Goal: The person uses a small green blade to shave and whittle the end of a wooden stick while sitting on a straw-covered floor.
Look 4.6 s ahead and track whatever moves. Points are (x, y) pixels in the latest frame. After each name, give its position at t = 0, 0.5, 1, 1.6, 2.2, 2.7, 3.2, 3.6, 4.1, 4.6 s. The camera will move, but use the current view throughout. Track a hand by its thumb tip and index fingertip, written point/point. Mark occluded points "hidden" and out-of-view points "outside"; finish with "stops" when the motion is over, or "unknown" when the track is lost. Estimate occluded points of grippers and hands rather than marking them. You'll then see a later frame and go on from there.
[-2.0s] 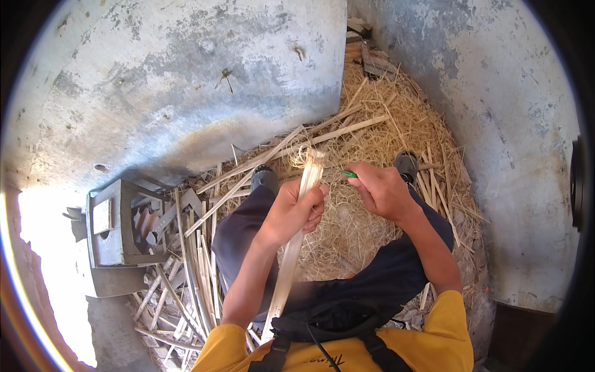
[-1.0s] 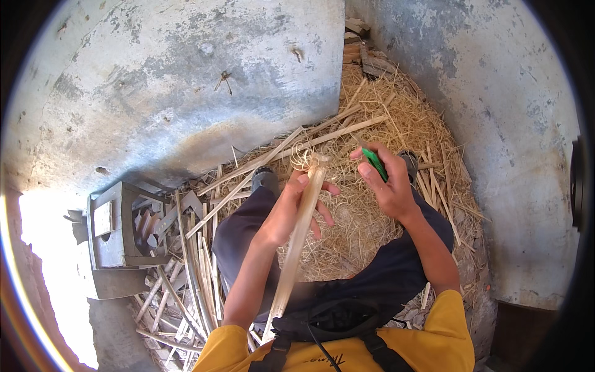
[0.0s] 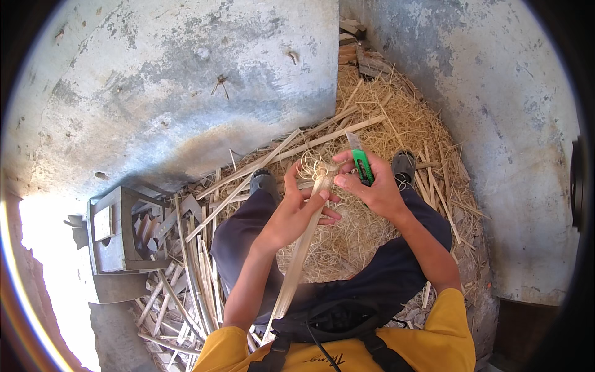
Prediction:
green utility knife: (362, 164) (360, 166) (360, 167) (361, 166) (360, 167) (361, 170) (352, 179) (353, 180) (337, 205) (340, 204)
left hand: (326, 190)/(298, 166) (326, 172)/(310, 138) (291, 175)/(294, 164) (321, 181)/(317, 152) (315, 186)/(313, 188) (305, 187)/(307, 196) (307, 201)/(313, 212) (304, 211)/(315, 214) (292, 206)/(306, 210) (291, 205)/(303, 209)
right hand: (338, 178)/(337, 160) (333, 180)/(334, 164) (333, 182)/(334, 169) (332, 182)/(334, 169) (332, 183)/(333, 171) (338, 178)/(342, 156) (330, 194)/(326, 184) (332, 195)/(327, 180) (331, 212)/(328, 199) (331, 210)/(332, 202)

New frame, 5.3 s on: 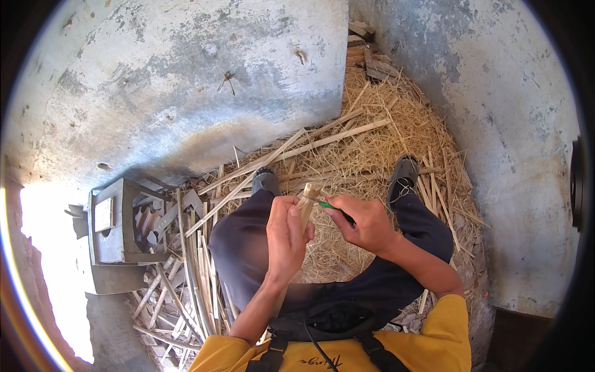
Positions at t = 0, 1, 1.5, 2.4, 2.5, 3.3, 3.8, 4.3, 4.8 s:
green utility knife: (335, 209) (324, 202) (333, 201) (349, 200) (349, 200) (346, 200) (341, 201) (342, 208) (341, 210)
left hand: (293, 207)/(303, 214) (300, 204)/(306, 207) (308, 205)/(314, 207) (316, 210)/(319, 220) (317, 209)/(320, 223) (305, 204)/(311, 209) (304, 202)/(312, 208) (309, 205)/(315, 208) (310, 205)/(314, 212)
right hand: (328, 214)/(328, 203) (334, 217)/(328, 202) (334, 208)/(337, 199) (340, 203)/(346, 198) (339, 203)/(345, 198) (339, 204)/(344, 201) (338, 206)/(342, 204) (335, 206)/(339, 208) (333, 206)/(337, 209)

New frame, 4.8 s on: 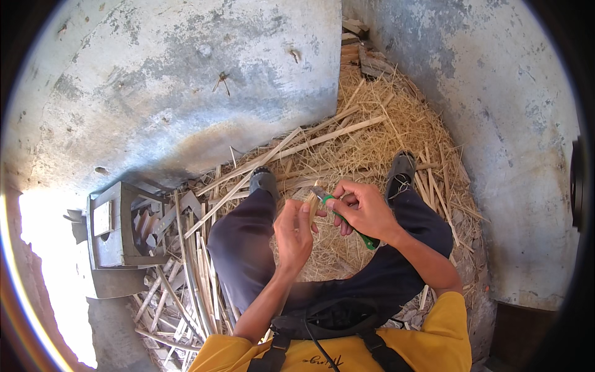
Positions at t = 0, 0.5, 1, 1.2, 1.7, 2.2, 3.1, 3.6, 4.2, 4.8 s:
flat wooden stick: (297, 253) (301, 253) (303, 253) (304, 253) (306, 253) (305, 253) (309, 255) (310, 255) (313, 247) (328, 268)
green utility knife: (338, 207) (338, 192) (352, 207) (343, 207) (348, 202) (347, 201) (348, 202) (350, 202) (370, 162) (375, 164)
left hand: (307, 203)/(311, 210) (298, 198)/(305, 207) (296, 197)/(301, 203) (300, 198)/(304, 204) (313, 208)/(309, 213) (311, 208)/(307, 212) (317, 209)/(312, 212) (318, 208)/(314, 213) (311, 203)/(306, 204) (326, 264)/(303, 248)
right hand: (330, 204)/(334, 206) (334, 199)/(341, 199) (343, 216)/(346, 202) (339, 215)/(341, 203) (345, 211)/(340, 201) (345, 209)/(336, 197) (344, 209)/(337, 200) (342, 209)/(338, 199) (362, 161)/(372, 154) (365, 165)/(373, 157)

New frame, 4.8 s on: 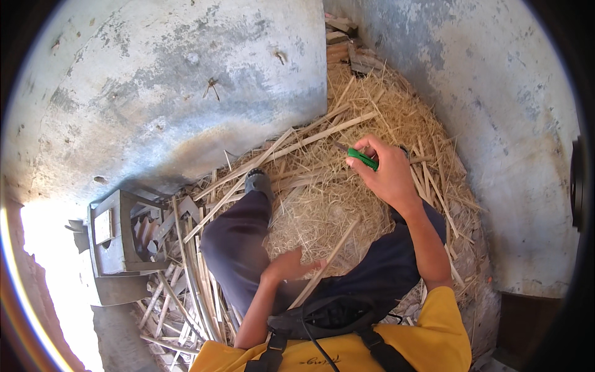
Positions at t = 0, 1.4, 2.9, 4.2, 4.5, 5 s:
flat wooden stick: (324, 265) (308, 205) (292, 188) (294, 215) (284, 205) (284, 197)
green utility knife: (362, 158) (336, 165) (309, 216) (336, 142) (323, 174) (297, 226)
left hand: (322, 261)/(299, 246) (300, 235)/(307, 227) (291, 231)/(283, 213) (283, 264)/(280, 252) (274, 247)/(286, 240) (278, 239)/(285, 249)
right hand: (351, 160)/(359, 151) (324, 175)/(330, 157) (304, 228)/(305, 213) (336, 147)/(340, 148) (320, 181)/(322, 172) (296, 239)/(297, 227)

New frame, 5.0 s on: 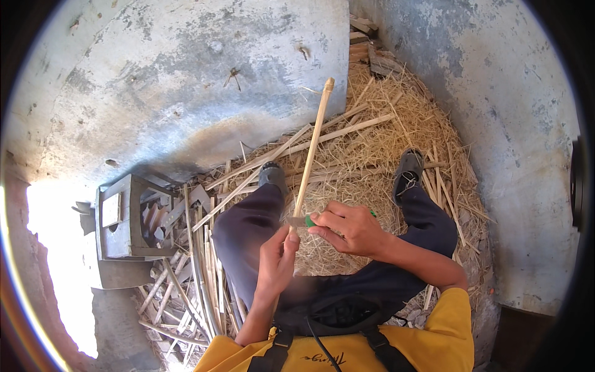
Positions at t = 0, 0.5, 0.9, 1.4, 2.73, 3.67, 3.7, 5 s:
flat wooden stick: (303, 191) (302, 191) (303, 194) (306, 208) (306, 183) (298, 190) (299, 189) (304, 212)
green utility knife: (314, 220) (323, 217) (325, 211) (361, 150) (319, 221) (339, 189) (335, 196) (353, 148)
left hand: (294, 232)/(299, 242) (294, 232)/(298, 244) (293, 235)/(301, 230) (292, 257)/(295, 248) (302, 238)/(291, 223) (292, 239)/(281, 227) (293, 238)/(283, 226) (295, 259)/(290, 250)
right hand: (313, 233)/(315, 221) (312, 230)/(312, 217) (315, 223)/(315, 211) (350, 150)/(355, 145) (315, 226)/(322, 216) (330, 196)/(333, 184) (327, 203)/(330, 191) (341, 150)/(349, 148)

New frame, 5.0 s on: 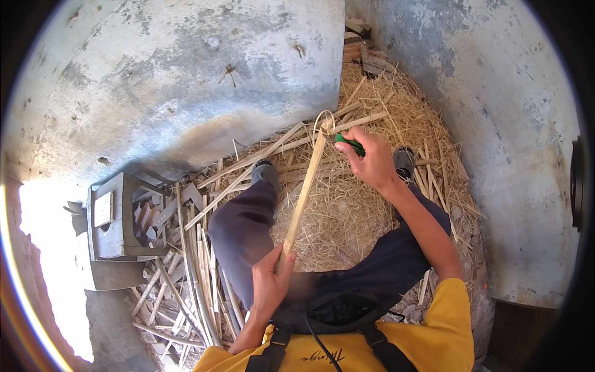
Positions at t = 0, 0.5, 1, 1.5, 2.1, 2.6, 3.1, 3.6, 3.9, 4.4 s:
flat wooden stick: (300, 206) (306, 201) (299, 185) (303, 179) (302, 177) (300, 182) (304, 204) (308, 203) (314, 196) (302, 190)
green utility knife: (349, 143) (363, 156) (326, 195) (318, 214) (316, 211) (321, 196) (355, 143) (362, 155) (363, 139) (345, 171)
left hand: (292, 254)/(286, 245) (296, 251)/(287, 239) (297, 232)/(278, 218) (301, 230)/(281, 216) (298, 229)/(286, 216) (298, 235)/(285, 226) (295, 257)/(285, 246) (299, 248)/(292, 238) (301, 239)/(298, 230) (292, 224)/(293, 221)
right hand: (338, 145)/(345, 144) (352, 138)/(350, 144) (321, 204)/(325, 193) (312, 224)/(313, 206) (309, 220)/(310, 204) (315, 204)/(316, 189) (344, 142)/(347, 132) (353, 138)/(342, 146) (357, 142)/(352, 141) (337, 174)/(341, 166)

